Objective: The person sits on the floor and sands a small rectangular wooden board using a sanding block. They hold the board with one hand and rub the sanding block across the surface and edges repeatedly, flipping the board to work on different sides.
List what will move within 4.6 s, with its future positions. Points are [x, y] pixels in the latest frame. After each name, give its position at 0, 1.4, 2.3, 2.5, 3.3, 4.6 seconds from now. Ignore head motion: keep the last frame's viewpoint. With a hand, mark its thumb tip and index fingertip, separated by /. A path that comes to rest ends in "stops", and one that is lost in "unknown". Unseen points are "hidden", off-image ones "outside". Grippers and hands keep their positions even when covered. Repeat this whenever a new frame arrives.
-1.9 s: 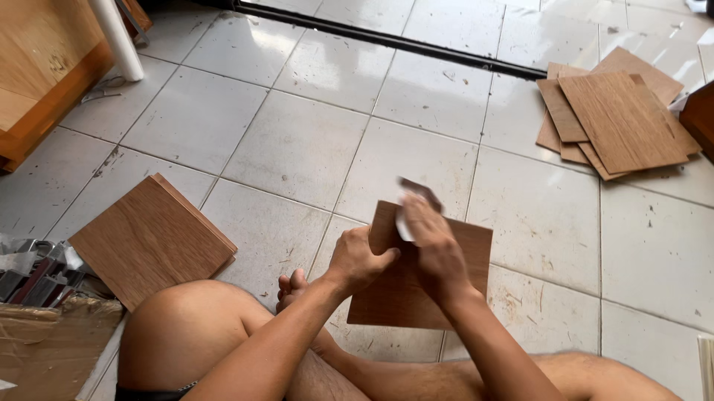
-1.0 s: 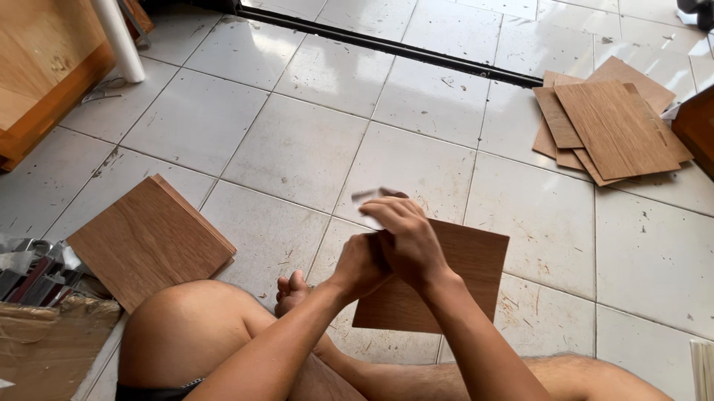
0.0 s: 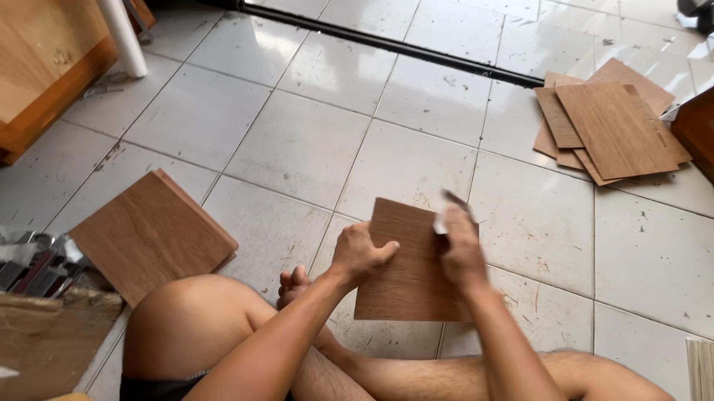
small rectangular wooden board: [416, 264] [422, 265] [424, 272] [430, 209] [422, 196] [401, 280]
folded piece of sandpaper: [452, 215] [380, 202] [494, 233] [529, 244] [498, 236] [429, 198]
left hand: [400, 253]/[389, 250] [394, 248]/[386, 250] [408, 259]/[396, 255] [391, 222]/[368, 240] [395, 218]/[389, 213] [407, 253]/[399, 245]
right hand: [442, 233]/[444, 210] [379, 243]/[368, 206] [497, 252]/[494, 231] [516, 252]/[518, 255] [497, 239]/[495, 247] [432, 230]/[414, 194]

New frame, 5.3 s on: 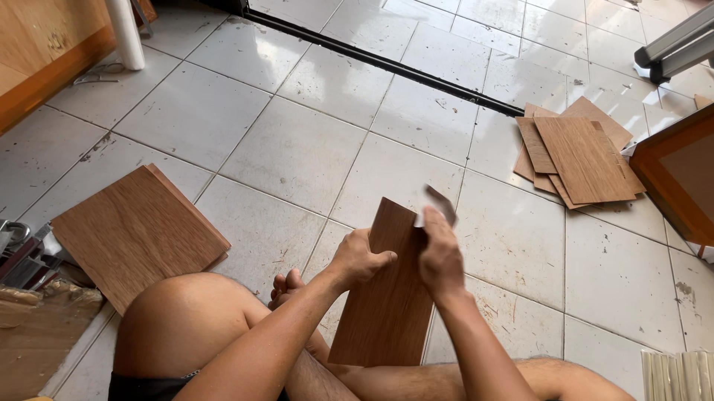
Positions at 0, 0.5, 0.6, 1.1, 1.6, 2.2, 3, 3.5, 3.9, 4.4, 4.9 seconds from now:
folded piece of sandpaper: [435, 209] [402, 196] [437, 214] [405, 202] [448, 225] [390, 198] [393, 207] [354, 192] [449, 231] [448, 222] [477, 246]
right hand: [440, 239]/[428, 212] [411, 234]/[395, 200] [444, 250]/[429, 213] [410, 245]/[393, 204] [440, 249]/[444, 220] [389, 236]/[376, 204] [401, 220]/[384, 196] [352, 209]/[329, 196] [453, 245]/[441, 229] [437, 249]/[436, 216] [473, 264]/[473, 246]

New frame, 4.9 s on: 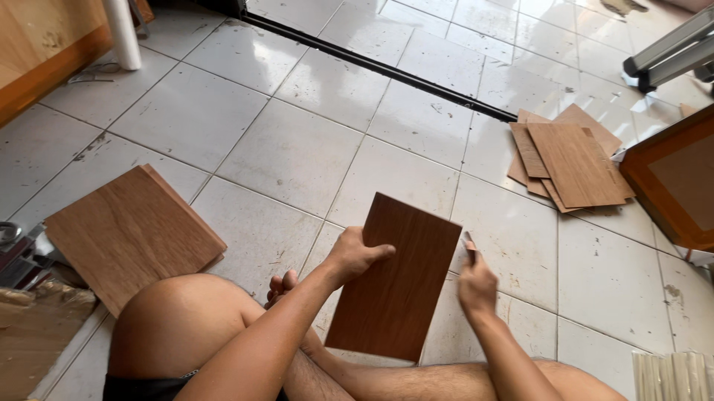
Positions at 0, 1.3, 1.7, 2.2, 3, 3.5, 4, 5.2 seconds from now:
small rectangular wooden board: [395, 278] [397, 275] [404, 278] [405, 277] [410, 240] [419, 240] [393, 226] [397, 181]
folded piece of sandpaper: [470, 247] [411, 214] [395, 202] [395, 204] [485, 213] [502, 224] [475, 242] [448, 223]
left hand: [396, 256]/[388, 251] [392, 248]/[389, 232] [385, 249]/[387, 240] [386, 246]/[386, 233] [397, 234]/[385, 228] [399, 248]/[382, 245] [377, 240]/[370, 242] [429, 227]/[418, 209]
right hand: [467, 265]/[466, 248] [396, 244]/[393, 212] [383, 230]/[379, 203] [388, 231]/[382, 199] [460, 232]/[466, 209] [481, 249]/[488, 224] [464, 269]/[467, 244] [445, 242]/[440, 205]

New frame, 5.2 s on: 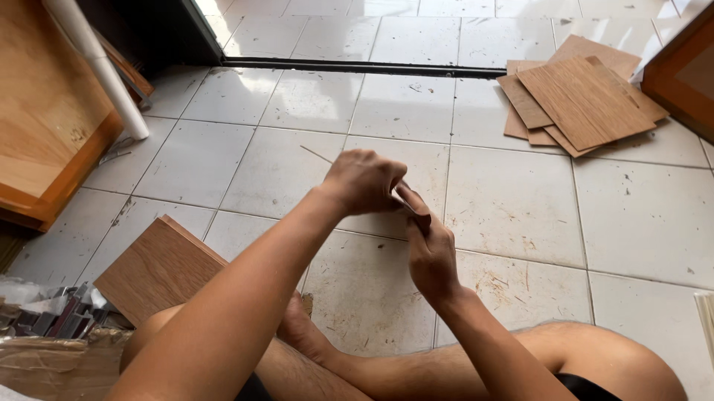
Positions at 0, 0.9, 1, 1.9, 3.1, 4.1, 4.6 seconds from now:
small rectangular wooden board: [357, 176] [390, 162] [396, 160] [400, 156] [404, 156] [402, 157] [398, 156]
folded piece of sandpaper: [411, 204] [437, 149] [443, 191] [457, 163] [451, 183] [439, 216] [445, 168]
left hand: [401, 212]/[386, 197] [433, 174]/[417, 157] [430, 178]/[420, 156] [440, 167]/[433, 143] [439, 170]/[473, 81] [434, 175]/[470, 91] [438, 174]/[469, 96]
right hand: [412, 224]/[399, 188] [442, 164]/[442, 140] [442, 190]/[437, 173] [460, 154]/[445, 156] [449, 178]/[454, 157] [429, 217]/[420, 216] [445, 171]/[441, 147]

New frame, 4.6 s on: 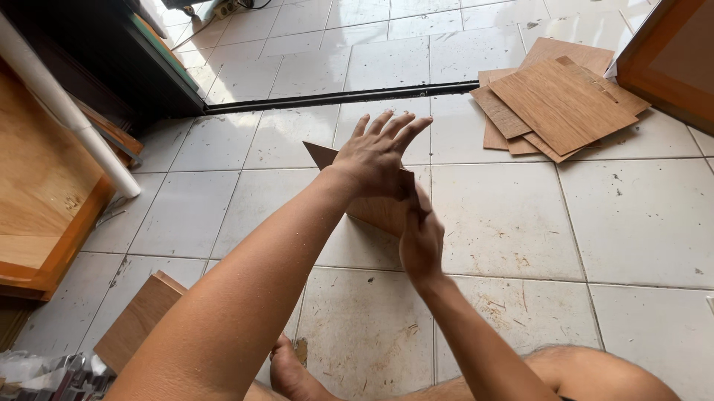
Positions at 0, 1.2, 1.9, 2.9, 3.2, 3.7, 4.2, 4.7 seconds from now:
small rectangular wooden board: [368, 190] [365, 195] [363, 205] [335, 285] [334, 282] [317, 261] [317, 260] [320, 300]
folded piece of sandpaper: [415, 198] [417, 192] [416, 242] [389, 220] [399, 234] [377, 230] [391, 265] [376, 249]
left hand: [410, 204]/[429, 124] [407, 207]/[427, 120] [399, 210]/[407, 150] [374, 268]/[371, 258] [364, 259]/[369, 259] [347, 253]/[345, 257] [329, 245]/[344, 234] [356, 281]/[355, 260]
right hand: [414, 203]/[409, 177] [417, 201]/[407, 166] [411, 250]/[406, 227] [393, 249]/[390, 216] [404, 253]/[385, 220] [383, 242]/[368, 221] [391, 272]/[379, 275] [385, 250]/[367, 237]

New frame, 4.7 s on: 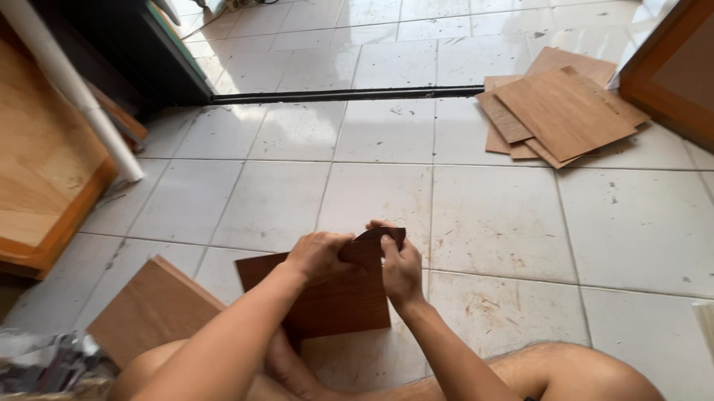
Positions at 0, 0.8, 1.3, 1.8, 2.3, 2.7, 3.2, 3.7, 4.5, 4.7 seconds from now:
small rectangular wooden board: [319, 290] [285, 267] [271, 266] [271, 264] [302, 254] [285, 258] [283, 273] stops
folded piece of sandpaper: [377, 242] [337, 271] [344, 266] [346, 245] [402, 213] [360, 257] [348, 270] [338, 299] [351, 281] [351, 290]
left hand: [355, 273]/[355, 252] [290, 302]/[312, 265] [324, 272]/[324, 270] [326, 252]/[317, 261] [347, 240]/[343, 246] [311, 282]/[316, 277] [308, 313]/[326, 283] [303, 315]/[318, 294] stops
right hand: [386, 243]/[369, 230] [339, 300]/[322, 276] [368, 293]/[342, 265] [370, 271]/[334, 258] [420, 242]/[395, 214] [377, 275]/[354, 261] [370, 290]/[353, 268] [349, 329]/[328, 303] [360, 297]/[355, 273] [356, 319]/[342, 295]

